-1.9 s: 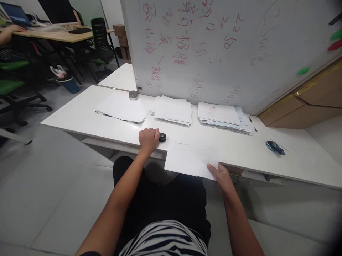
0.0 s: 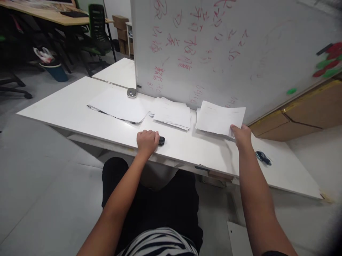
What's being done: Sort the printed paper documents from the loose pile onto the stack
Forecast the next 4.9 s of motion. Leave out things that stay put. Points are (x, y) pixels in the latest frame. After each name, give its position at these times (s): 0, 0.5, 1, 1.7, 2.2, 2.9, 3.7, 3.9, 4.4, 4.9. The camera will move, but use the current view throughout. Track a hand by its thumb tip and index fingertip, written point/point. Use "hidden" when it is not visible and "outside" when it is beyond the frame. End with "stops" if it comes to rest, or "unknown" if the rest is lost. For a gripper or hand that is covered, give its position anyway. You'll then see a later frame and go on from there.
white printed paper set: (172, 113) (172, 113) (172, 113) (172, 113) (174, 114) (199, 148) (195, 171) (222, 177) (198, 146) (186, 144)
left hand: (157, 133)/(155, 139) (157, 133)/(155, 139) (157, 132)/(154, 140) (156, 133)/(154, 140) (156, 133)/(154, 139) (159, 132)/(157, 131) (185, 177)/(187, 176) (199, 181)/(207, 181) (181, 148)/(178, 144) (173, 149)/(171, 144)
right hand: (232, 127)/(234, 124) (178, 122)/(179, 115) (174, 126)/(177, 119) (175, 125)/(177, 120) (181, 120)/(178, 122) (212, 165)/(209, 161) (206, 194)/(214, 185) (236, 182)/(266, 177) (220, 155)/(219, 152) (199, 156)/(198, 154)

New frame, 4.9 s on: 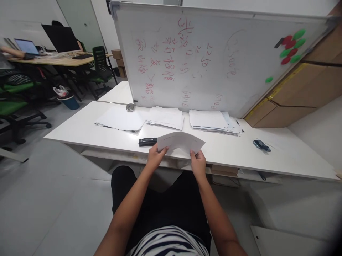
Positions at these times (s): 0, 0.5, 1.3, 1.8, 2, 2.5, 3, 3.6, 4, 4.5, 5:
white printed paper set: (181, 142) (182, 157) (175, 158) (175, 157) (175, 157) (176, 156) (179, 154) (191, 155) (188, 152) (189, 154) (188, 157)
left hand: (168, 147)/(166, 143) (158, 138)/(157, 134) (155, 135)/(152, 141) (154, 136)/(152, 142) (154, 136)/(152, 142) (155, 137)/(154, 142) (151, 133)/(152, 140) (154, 135)/(153, 140) (155, 138)/(156, 136) (164, 143)/(166, 143) (166, 148)/(166, 144)
right hand: (192, 150)/(192, 149) (199, 163)/(196, 163) (192, 162)/(190, 163) (191, 159)/(189, 161) (192, 159)/(189, 159) (191, 158)/(189, 158) (196, 158)/(193, 156) (207, 159)/(205, 158) (204, 156)/(201, 156) (206, 159)/(203, 158) (206, 161)/(203, 160)

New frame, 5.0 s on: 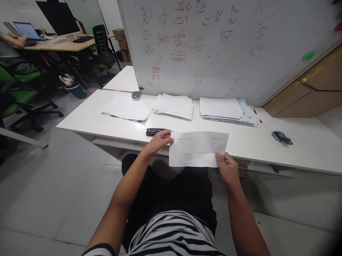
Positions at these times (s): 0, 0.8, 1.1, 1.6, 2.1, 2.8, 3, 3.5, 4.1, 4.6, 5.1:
white printed paper set: (198, 149) (196, 156) (197, 157) (205, 145) (220, 106) stops
white printed paper set: (174, 105) (174, 105) (174, 105) (174, 105) (174, 105) (174, 105) (174, 105) (177, 106) (198, 145) (216, 148) (189, 133)
left hand: (174, 139)/(175, 136) (170, 150)/(172, 150) (170, 150)/(173, 151) (174, 140)/(176, 135) (169, 134)/(162, 130) (169, 134)/(163, 130) (168, 134)/(162, 130) (168, 132)/(162, 128) (189, 142)/(187, 132) (199, 146)/(205, 145) (179, 129)/(169, 119)
right hand: (217, 154)/(214, 152) (218, 155)/(215, 156) (218, 156)/(215, 157) (229, 147)/(226, 149) (229, 100)/(237, 97) (182, 113)/(181, 111) (182, 114)/(181, 112) (190, 107)/(187, 108) (213, 165)/(209, 161) (213, 164)/(232, 154) (208, 136)/(204, 135)

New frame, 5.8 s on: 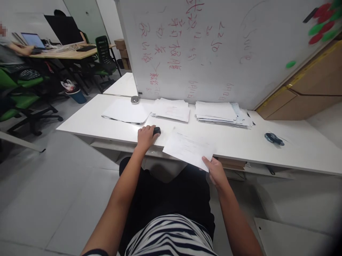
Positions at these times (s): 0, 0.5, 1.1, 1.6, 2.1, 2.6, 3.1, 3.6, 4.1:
white printed paper set: (189, 149) (180, 151) (175, 151) (176, 150) (176, 150) (183, 154) (191, 153) (204, 130) (215, 109)
left hand: (159, 134)/(156, 127) (159, 135)/(158, 131) (159, 136)/(159, 131) (158, 133)/(159, 133) (159, 135)/(159, 133) (149, 126)/(150, 131) stops
right hand: (202, 157)/(200, 157) (194, 157)/(192, 158) (189, 154)/(187, 153) (190, 154)/(188, 153) (190, 153)/(189, 152) (197, 156)/(196, 156) (204, 159)/(203, 157) unknown

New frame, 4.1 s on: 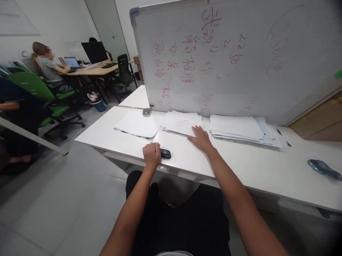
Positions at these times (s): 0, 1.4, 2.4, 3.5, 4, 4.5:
printed paper set with red stamps: (182, 123) (197, 169) (212, 166) (191, 178) (191, 176) (185, 175)
left hand: (156, 144)/(159, 147) (155, 150)/(152, 144) (183, 163)/(183, 157) (165, 151)/(163, 147) stops
right hand: (189, 136)/(191, 127) (213, 194)/(211, 182) (230, 178)/(230, 178) (212, 194)/(208, 190) (210, 191)/(208, 187) (204, 187)/(201, 184)

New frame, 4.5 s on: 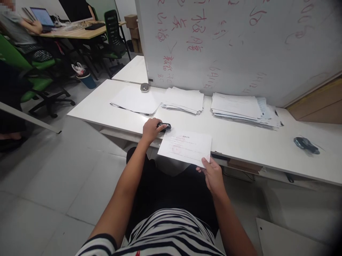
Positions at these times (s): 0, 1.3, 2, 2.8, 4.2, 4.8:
printed paper set with red stamps: (185, 147) (187, 144) (185, 146) (199, 144) (235, 103) (235, 103)
left hand: (165, 125)/(162, 124) (167, 116)/(160, 117) (155, 117)/(158, 123) (166, 127)/(159, 125) stops
right hand: (202, 158)/(199, 156) (202, 156)/(199, 155) (202, 156)/(201, 151) (217, 158)/(215, 154) (233, 103)/(247, 96) (190, 109)/(188, 108)

